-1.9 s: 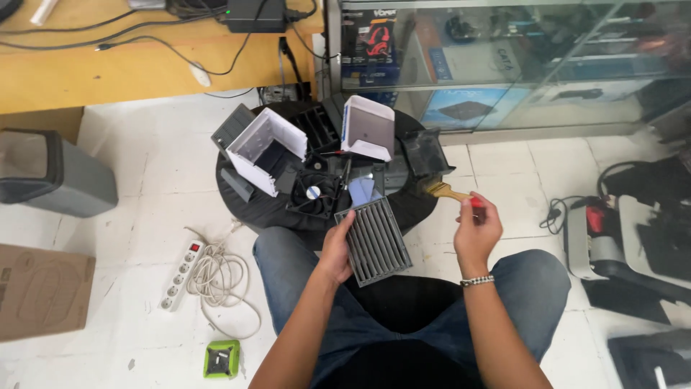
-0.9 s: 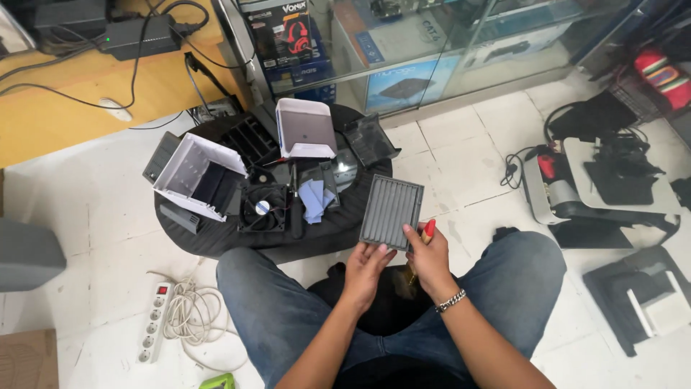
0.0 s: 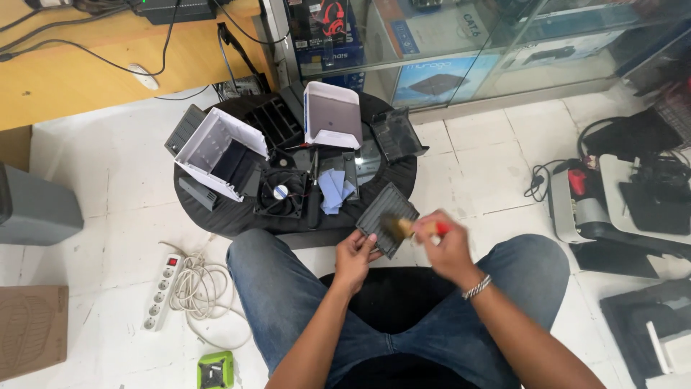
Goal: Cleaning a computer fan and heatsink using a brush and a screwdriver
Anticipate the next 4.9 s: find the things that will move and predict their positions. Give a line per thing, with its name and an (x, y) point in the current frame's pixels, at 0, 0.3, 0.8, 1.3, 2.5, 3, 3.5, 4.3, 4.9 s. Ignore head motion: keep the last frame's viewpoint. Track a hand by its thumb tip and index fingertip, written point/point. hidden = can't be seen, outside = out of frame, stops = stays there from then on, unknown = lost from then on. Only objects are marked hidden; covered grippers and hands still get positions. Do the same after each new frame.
dark gray slatted plastic grille: (387, 218) (395, 221) (404, 226) (406, 232) (398, 226) (397, 218) (396, 214) (399, 223) (406, 229)
wooden paintbrush with red tip: (413, 228) (415, 240) (452, 214) (443, 213) (448, 222) (446, 225) (425, 254) (438, 233) (416, 240)
left hand: (375, 236)/(373, 225) (382, 237)/(381, 224) (387, 237)/(387, 223) (392, 244)/(394, 231) (384, 238)/(383, 224) (381, 234)/(379, 219) (375, 231)/(372, 219) (383, 239)/(382, 224) (389, 245)/(388, 229)
right hand: (416, 224)/(418, 224) (422, 233)/(424, 233) (444, 216)/(445, 220) (435, 215)/(438, 222) (446, 220)/(449, 224) (442, 220)/(447, 229) (431, 235)/(439, 248) (441, 219)/(447, 231) (426, 219)/(434, 232)

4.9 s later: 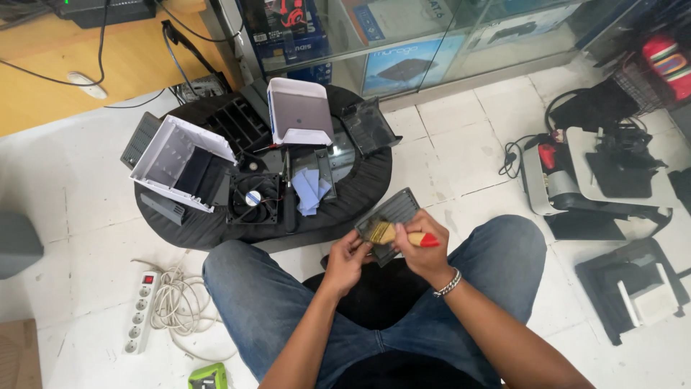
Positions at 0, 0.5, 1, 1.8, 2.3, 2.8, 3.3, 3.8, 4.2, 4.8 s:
dark gray slatted plastic grille: (389, 224) (397, 233) (386, 216) (386, 223) (388, 220) (390, 220) (388, 223) (386, 223) (381, 222) (364, 215)
wooden paintbrush with red tip: (399, 236) (432, 216) (393, 231) (457, 182) (434, 218) (437, 213) (431, 210) (425, 210) (440, 198) (412, 224)
left hand: (373, 241)/(371, 225) (377, 246)/(375, 230) (363, 236)/(363, 224) (355, 232)/(353, 219) (377, 225)/(366, 214) (387, 231)/(371, 215) (389, 236)/(368, 221) (388, 237)/(369, 222) (382, 237)/(363, 223) (369, 234)/(351, 222)
right hand: (408, 214)/(416, 225) (429, 202)/(436, 211) (395, 236)/(400, 232) (458, 184)/(457, 179) (410, 224)/(414, 220) (414, 221)/(417, 215) (404, 219)/(412, 207) (401, 224)/(412, 211) (422, 214)/(433, 187) (411, 227)/(414, 220)

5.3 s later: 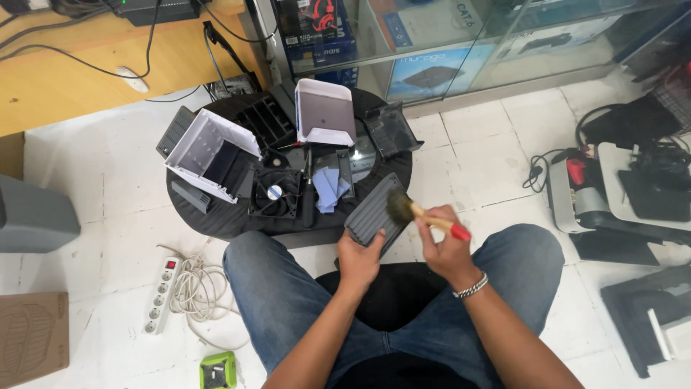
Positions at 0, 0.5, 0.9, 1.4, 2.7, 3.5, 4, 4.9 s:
dark gray slatted plastic grille: (380, 214) (374, 209) (382, 206) (390, 203) (390, 181) (379, 197) (363, 206) (366, 227)
wooden paintbrush with red tip: (428, 217) (422, 218) (420, 227) (444, 222) (436, 198) (440, 188) (413, 200) hidden
left hand: (382, 230)/(367, 219) (372, 227)/(363, 219) (381, 219)/(375, 213) (390, 212)/(388, 205) (390, 194)/(381, 192) (376, 210)/(371, 201) (359, 216)/(355, 205) (363, 236)/(363, 242)
right hand: (414, 223)/(423, 216) (412, 223)/(417, 222) (413, 218)/(411, 210) (435, 216)/(436, 205) (433, 199)/(430, 196) (425, 198)/(422, 198) (404, 206)/(403, 203) unknown

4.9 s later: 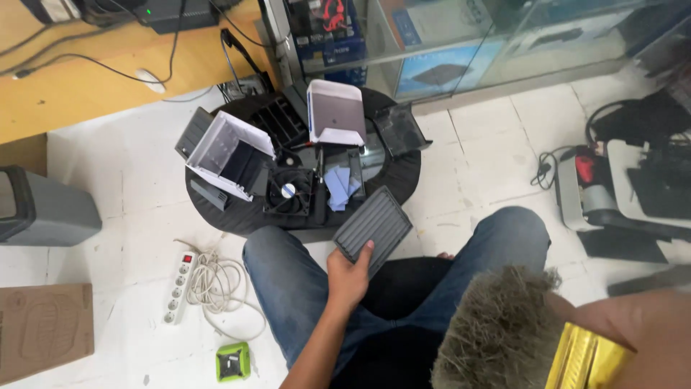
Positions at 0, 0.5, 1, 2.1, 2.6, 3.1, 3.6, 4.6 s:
dark gray slatted plastic grille: (373, 230) (381, 237) (380, 228) (387, 198) (382, 196) (390, 200) (376, 182) (368, 190)
wooden paintbrush with red tip: hidden hidden (622, 336) (402, 231) (458, 172) (454, 174) (394, 237) (484, 180)
left hand: (370, 239)/(370, 244) (379, 248)/(377, 241) (375, 237)/(374, 233) (361, 206)/(369, 183) (362, 215)/(365, 184) (377, 216)/(384, 197) (345, 191)/(365, 190) (334, 198)/(344, 185)

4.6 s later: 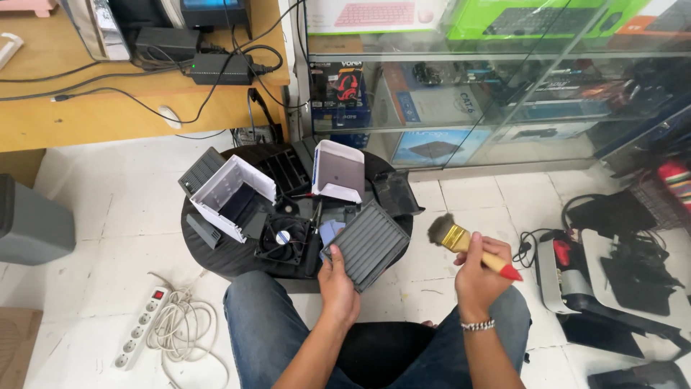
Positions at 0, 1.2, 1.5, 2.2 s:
dark gray slatted plastic grille: (365, 245) (365, 248) (362, 252) (290, 238)
wooden paintbrush with red tip: (475, 250) (404, 252) (421, 246) (421, 290)
left hand: (331, 249)/(341, 237) (347, 238)/(358, 234) (337, 245)/(345, 239) (278, 249)/(277, 243)
right hand: (479, 234)/(477, 246) (386, 251)/(392, 255) (412, 233)/(418, 247) (421, 272)/(423, 287)

